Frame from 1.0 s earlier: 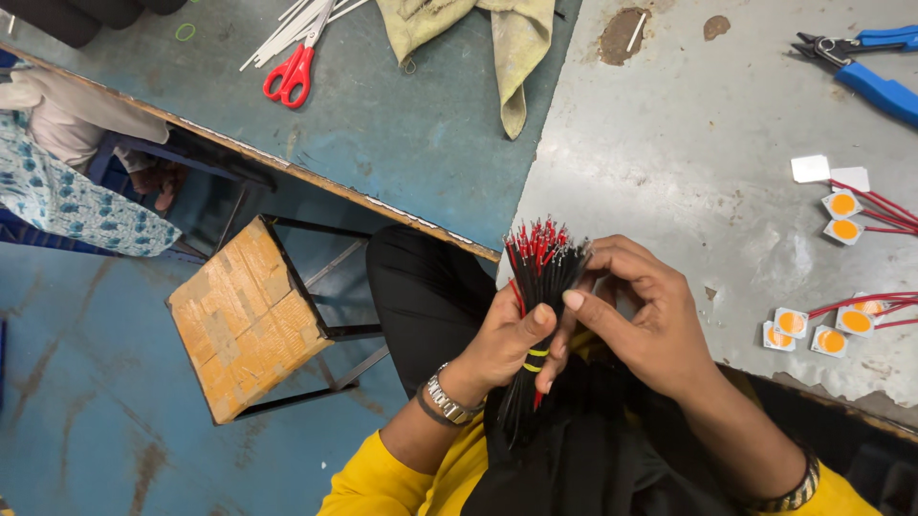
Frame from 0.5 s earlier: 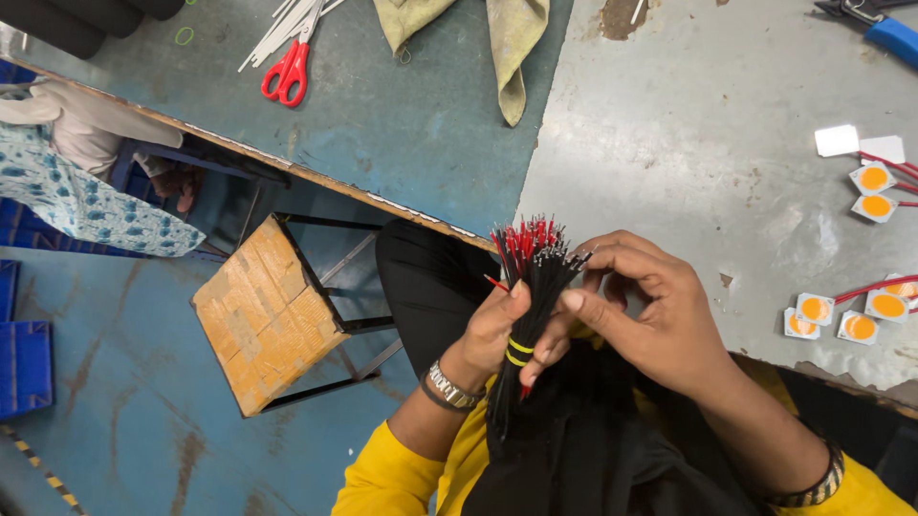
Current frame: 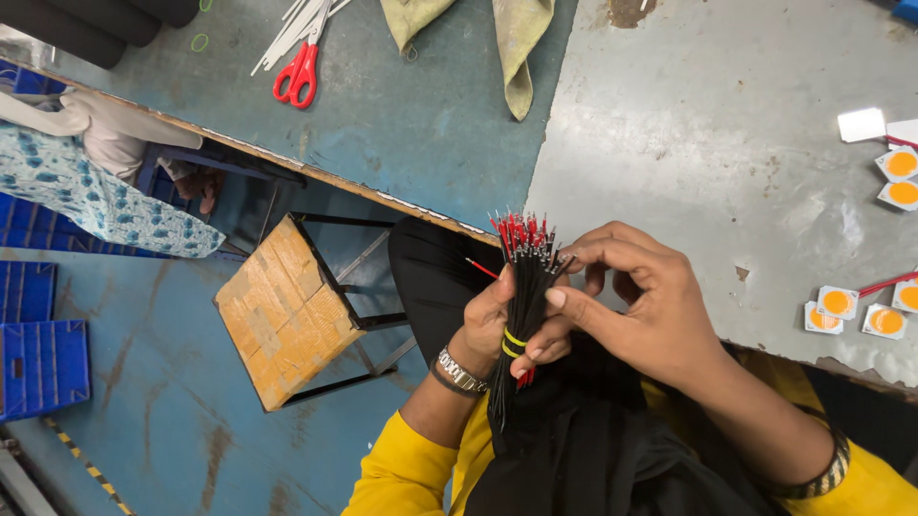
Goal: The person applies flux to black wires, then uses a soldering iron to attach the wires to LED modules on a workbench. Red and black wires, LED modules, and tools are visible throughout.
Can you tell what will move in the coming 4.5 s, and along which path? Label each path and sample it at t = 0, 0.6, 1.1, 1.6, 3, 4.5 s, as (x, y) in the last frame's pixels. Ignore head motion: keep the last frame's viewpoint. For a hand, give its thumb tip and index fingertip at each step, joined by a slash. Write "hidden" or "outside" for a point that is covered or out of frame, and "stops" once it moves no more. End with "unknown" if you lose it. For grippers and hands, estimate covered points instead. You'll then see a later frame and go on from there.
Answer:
bundle of red and black wires: (522, 308) (521, 305) (529, 299) (536, 300) (533, 295) (555, 298)
small bunch of black wires: hidden hidden hidden hidden (579, 255) (599, 258)
left hand: (502, 268)/(571, 278) (498, 253)/(553, 298) (505, 252)/(559, 296) (510, 252)/(587, 267) (541, 272)/(569, 270) (576, 278)/(590, 278)
right hand: (559, 295)/(562, 270) (553, 293)/(569, 266) (550, 294)/(567, 274) (564, 269)/(569, 258) (586, 256)/(585, 258) (569, 256)/(577, 247)

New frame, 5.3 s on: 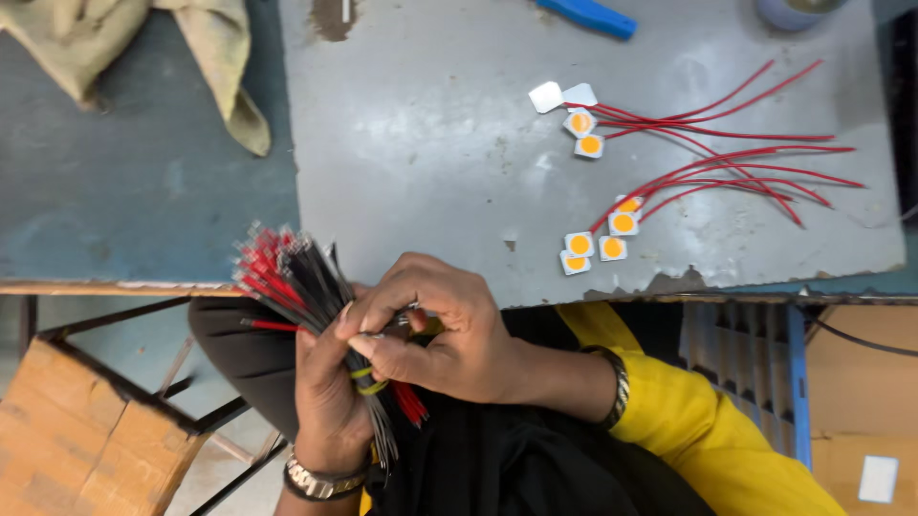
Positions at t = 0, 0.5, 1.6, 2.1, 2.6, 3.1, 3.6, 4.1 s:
bundle of red and black wires: (333, 333) (389, 315) (245, 150) stops
small bunch of black wires: (390, 327) (419, 283) (587, 338) (535, 263) (470, 338) (505, 294) (497, 292) (492, 295)
left hand: (347, 306)/(377, 299) (380, 282)/(397, 285) (625, 325)/(627, 321) (581, 289)/(557, 233) (510, 339)/(506, 315) (501, 309)/(515, 290) (490, 310)/(507, 298) (489, 312)/(506, 300)
right hand: (370, 337)/(375, 320) (411, 291)/(394, 283) (634, 340)/(602, 302) (588, 264)/(580, 177) (520, 303)/(515, 246) (519, 291)/(529, 213) (516, 289)/(532, 217) (501, 298)/(493, 247)

